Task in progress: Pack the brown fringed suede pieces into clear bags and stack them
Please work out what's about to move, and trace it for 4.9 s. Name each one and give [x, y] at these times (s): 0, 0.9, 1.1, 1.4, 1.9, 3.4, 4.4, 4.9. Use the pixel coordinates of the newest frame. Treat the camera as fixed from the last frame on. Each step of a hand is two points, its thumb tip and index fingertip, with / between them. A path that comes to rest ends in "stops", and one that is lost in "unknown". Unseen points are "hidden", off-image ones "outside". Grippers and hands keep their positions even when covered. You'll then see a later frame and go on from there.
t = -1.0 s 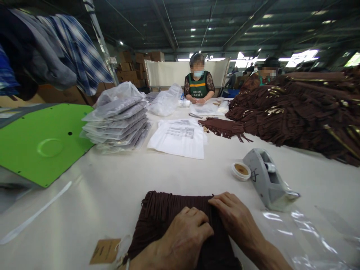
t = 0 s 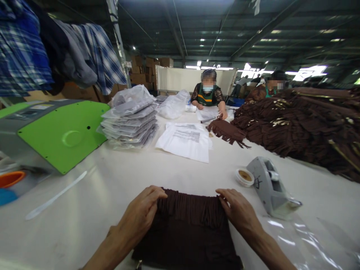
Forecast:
brown fringed suede pouch: [188, 229] [183, 229] [187, 221] [189, 203] hidden hidden [186, 215] [186, 215]
clear printed plastic bag: [186, 140] [186, 140] [186, 140] [186, 140] [186, 140] [185, 136] [185, 144] [188, 152]
left hand: [153, 200]/[167, 198] [164, 204]/[170, 184] [178, 214]/[180, 190] [172, 211]/[182, 206] unknown
right hand: [223, 196]/[217, 192] [215, 235]/[216, 242] [212, 217]/[206, 201] unknown

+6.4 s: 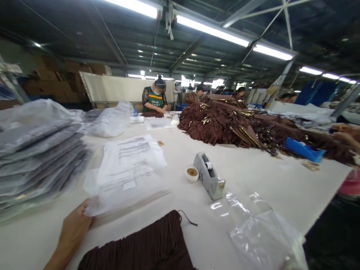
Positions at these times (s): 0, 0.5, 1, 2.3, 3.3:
clear printed plastic bag: [128, 184] [131, 182] [129, 178] [137, 182] [139, 185]
small translucent sheet: hidden hidden hidden [141, 266] [138, 259]
left hand: [97, 200]/[99, 202] [91, 205]/[97, 202] [94, 206]/[99, 202] [97, 202]/[98, 210] [85, 227]/[85, 229]

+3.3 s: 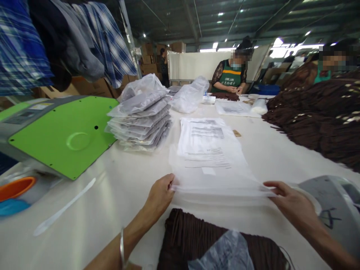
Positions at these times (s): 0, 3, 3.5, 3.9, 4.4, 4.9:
brown fringed suede pouch: [217, 251] hidden hidden [222, 238] [231, 218] [231, 218]
clear printed plastic bag: [211, 169] hidden hidden [233, 245] stops
left hand: [174, 184]/[174, 186] outside outside outside outside outside/[147, 248]

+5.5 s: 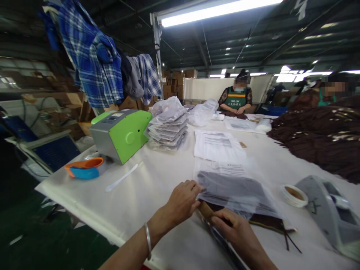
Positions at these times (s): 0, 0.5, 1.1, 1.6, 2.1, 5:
clear printed plastic bag: [233, 187] [233, 184] [230, 183] [232, 184] [235, 179] [235, 187]
small translucent sheet: [242, 206] [242, 206] [242, 206] [242, 206] hidden [230, 181]
brown cardboard hang tag: [206, 211] [207, 199] [208, 180] stops
left hand: [197, 199]/[202, 192] [200, 185]/[201, 188] [198, 197]/[199, 198] [191, 191]/[192, 195] [222, 207]/[227, 203] [194, 194]/[195, 190]
right hand: [212, 217]/[212, 223] [207, 204]/[213, 214] [236, 209]/[231, 207] [281, 220]/[281, 217] unknown

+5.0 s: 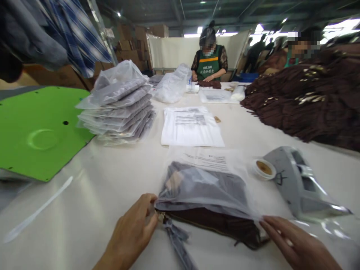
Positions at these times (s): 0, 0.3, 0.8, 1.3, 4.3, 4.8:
brown fringed suede pouch: [207, 200] [205, 199] [202, 196] [197, 191] hidden [207, 196]
clear printed plastic bag: [207, 184] [205, 184] [204, 183] [201, 178] hidden [207, 203]
left hand: [153, 209]/[156, 202] [241, 264]/[234, 269] [263, 243]/[262, 246] [244, 226]/[247, 230] unknown
right hand: [266, 230]/[265, 224] [256, 226]/[256, 224] [258, 222]/[259, 227] [265, 225]/[264, 228] unknown

